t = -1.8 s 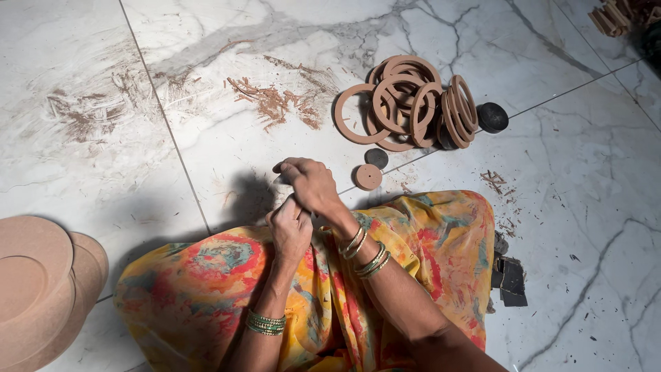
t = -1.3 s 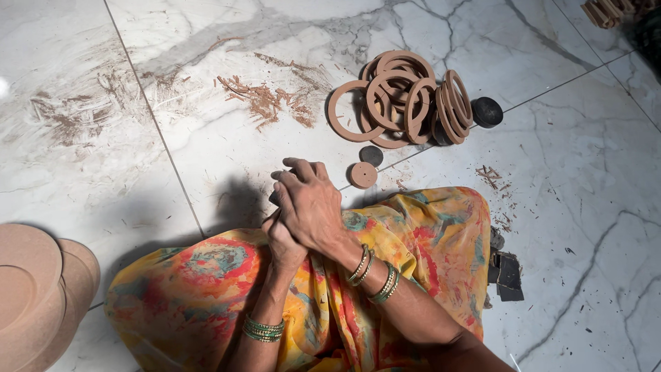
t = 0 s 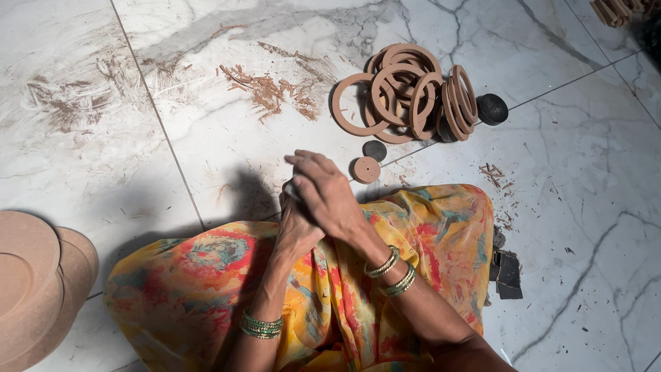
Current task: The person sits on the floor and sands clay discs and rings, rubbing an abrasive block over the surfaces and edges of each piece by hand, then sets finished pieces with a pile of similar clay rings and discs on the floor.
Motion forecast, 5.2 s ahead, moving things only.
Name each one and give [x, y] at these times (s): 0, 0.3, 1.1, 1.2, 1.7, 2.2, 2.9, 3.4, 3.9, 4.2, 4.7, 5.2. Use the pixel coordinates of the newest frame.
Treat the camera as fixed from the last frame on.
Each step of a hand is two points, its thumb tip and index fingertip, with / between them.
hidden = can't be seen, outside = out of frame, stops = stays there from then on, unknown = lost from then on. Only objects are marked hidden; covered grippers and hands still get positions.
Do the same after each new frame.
folded dark sandpaper with pale backing: [292, 190] [300, 180] [328, 180] [331, 182] [343, 168] [288, 182] [286, 190] [324, 172] [323, 171] [321, 170] [283, 188] [287, 176]
left hand: [340, 205]/[322, 174] [326, 207]/[292, 165] [334, 211]/[281, 154] [338, 226]/[284, 155] [315, 197]/[310, 187] [306, 202]/[303, 204] [321, 212]/[319, 202] [318, 202]/[311, 194] [317, 209]/[302, 191] [320, 203]/[311, 198] [306, 213]/[298, 214] [318, 209]/[313, 197]
right hand: [299, 177]/[289, 157] [300, 168]/[289, 162] [313, 154]/[306, 170] [318, 155]/[313, 156] [344, 133]/[339, 135] [294, 158]/[290, 171] [284, 173]/[290, 168] [319, 144]/[306, 157] [272, 187]/[282, 180] [310, 139]/[297, 159] [283, 161]/[285, 166] [293, 163]/[294, 157]

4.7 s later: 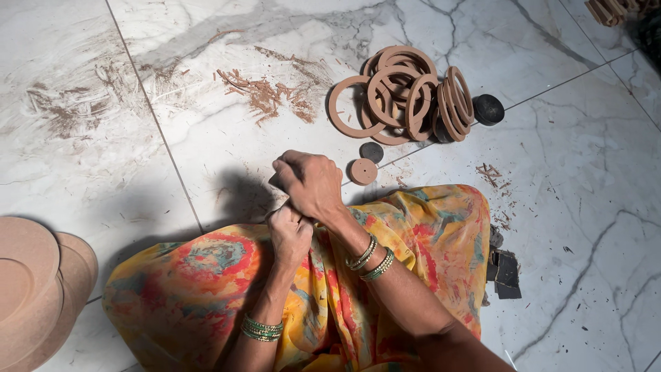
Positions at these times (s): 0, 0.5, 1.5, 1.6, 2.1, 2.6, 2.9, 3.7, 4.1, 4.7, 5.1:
tan clay disc: hidden hidden hidden [299, 204] [303, 201] [308, 197] [306, 197] [301, 196] [298, 195] [294, 192] [291, 191]
folded dark sandpaper with pale backing: [281, 190] [285, 179] [284, 180] [284, 180] [302, 173] [318, 167] [313, 166] [302, 164] [300, 162] [297, 159] [295, 157]
left hand: [305, 215]/[297, 216] [317, 211]/[311, 200] [314, 211]/[300, 192] [315, 207]/[307, 205] [306, 201]/[299, 183] [311, 202]/[299, 188] [295, 199]/[296, 184] [310, 208]/[308, 200] [304, 204]/[301, 192] [307, 200]/[284, 196] [298, 199]/[292, 195]
right hand: [280, 164]/[282, 169] [290, 166]/[291, 160] [276, 187]/[284, 176] [285, 164]/[287, 165] [274, 179]/[279, 169] [314, 138]/[298, 150] [268, 197]/[272, 177] [301, 146]/[294, 152] [265, 178]/[268, 160] [268, 172]/[270, 155] [287, 133]/[274, 145]

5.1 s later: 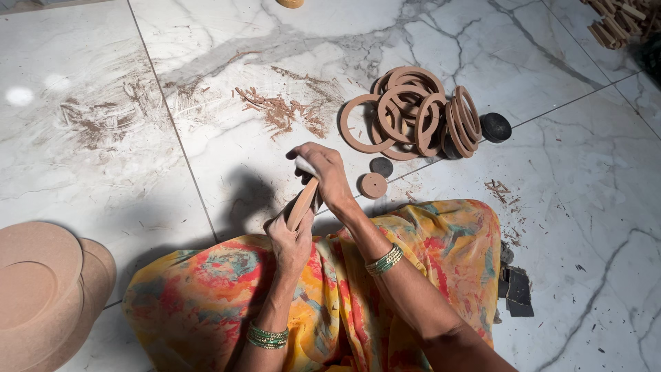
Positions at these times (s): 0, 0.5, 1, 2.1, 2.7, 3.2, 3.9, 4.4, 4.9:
folded dark sandpaper with pale backing: [308, 170] hidden hidden [316, 177] [311, 173] hidden hidden [323, 173] [312, 174]
left hand: [309, 212]/[303, 207] [304, 204]/[299, 197] [309, 216]/[301, 223] [314, 213]/[307, 211] [309, 211]/[302, 207] [308, 220]/[293, 206] [301, 223]/[299, 226] [317, 215]/[313, 201] [316, 217]/[311, 209]
right hand: [301, 147]/[289, 159] [277, 197]/[280, 183] [288, 176]/[286, 168] [306, 148]/[290, 163] [304, 150]/[289, 159] [268, 197]/[266, 181] [275, 185]/[278, 173] [325, 152]/[316, 152] [309, 157]/[302, 163]

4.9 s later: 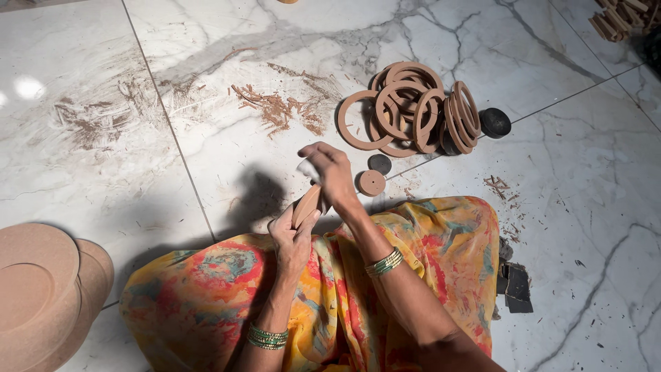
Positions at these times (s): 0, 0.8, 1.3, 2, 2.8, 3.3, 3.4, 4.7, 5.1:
tan clay disc: [307, 206] [319, 205] [312, 205] [301, 207] hidden hidden hidden [291, 212] [293, 212]
folded dark sandpaper with pale backing: [310, 172] [330, 186] [287, 197] [381, 195] [289, 204] [307, 207] [317, 209] [321, 187] [322, 191]
left hand: [314, 215]/[309, 207] [319, 211]/[313, 201] [307, 219]/[295, 226] [259, 204]/[290, 171] [255, 199]/[296, 169] [260, 196]/[291, 167] [259, 200]/[288, 168] [260, 197]/[292, 172] [254, 203]/[277, 171]
right hand: [306, 155]/[299, 160] [323, 151]/[306, 163] [282, 176]/[286, 172] [396, 162]/[363, 162] [271, 218]/[291, 167] [258, 228]/[269, 172] [258, 230]/[268, 172] [256, 231]/[263, 167] [257, 238]/[260, 170]

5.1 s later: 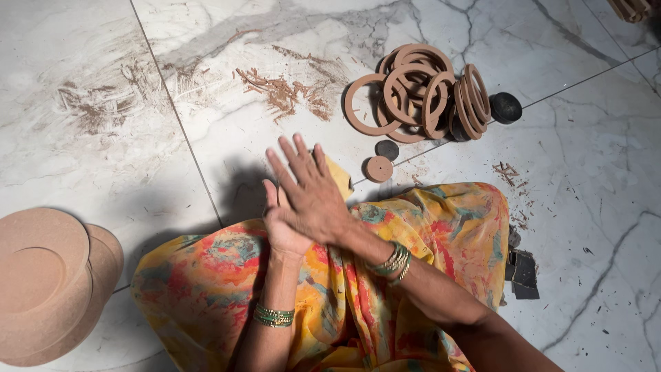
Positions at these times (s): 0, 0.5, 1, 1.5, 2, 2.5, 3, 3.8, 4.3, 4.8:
tan clay disc: [300, 198] [302, 198] [305, 196] [303, 207] [302, 215] [305, 206] [313, 200] [325, 192] [329, 195] [333, 198]
folded dark sandpaper with pale backing: [329, 177] [315, 178] [324, 180] [335, 173] [301, 200] [306, 176] [302, 193] [345, 182] [298, 187] [340, 172]
left hand: [261, 188]/[284, 157] [269, 183]/[297, 160] [276, 180]/[285, 177] [253, 178]/[303, 165] [267, 180]/[315, 167] [279, 180]/[308, 159] [266, 185]/[288, 153] [334, 198]/[328, 187] [335, 212]/[327, 203] [331, 201]/[330, 187]
right hand: [265, 224]/[267, 156] [333, 148]/[313, 119] [311, 199]/[316, 157] [314, 209]/[335, 153] [303, 215]/[301, 168] [277, 185]/[292, 133] [269, 210]/[284, 148] [350, 144]/[325, 157] [294, 182]/[299, 177] [334, 142]/[327, 165]

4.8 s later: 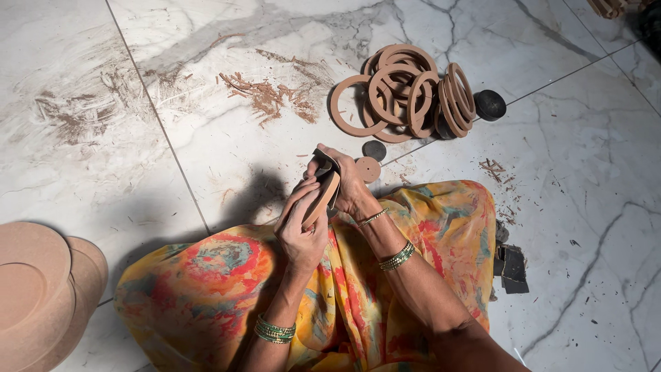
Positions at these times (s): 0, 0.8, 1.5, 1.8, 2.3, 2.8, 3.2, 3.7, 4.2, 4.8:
tan clay disc: [321, 200] [317, 217] [319, 207] [320, 201] [318, 203] [316, 205] [316, 196] [301, 215] hidden hidden
folded dark sandpaper with pale backing: [328, 174] [295, 198] [288, 204] [325, 184] [294, 195] [307, 180] [327, 191] [295, 194] [296, 198] [289, 197]
left hand: [319, 203]/[317, 190] [336, 234]/[322, 224] [321, 213]/[312, 224] [319, 206]/[313, 192] [315, 207]/[302, 196] [304, 207]/[307, 194] [303, 206]/[307, 190] [300, 210]/[301, 199] [305, 213]/[302, 217] [315, 207]/[303, 199]
right hand: [321, 144]/[315, 168] [288, 179]/[289, 184] [289, 185]/[302, 183] [316, 151]/[303, 173] [296, 181]/[300, 181] [308, 175]/[300, 173] [303, 157]/[293, 173] [292, 175]/[288, 181] [299, 183]/[305, 176] [296, 193]/[306, 186]

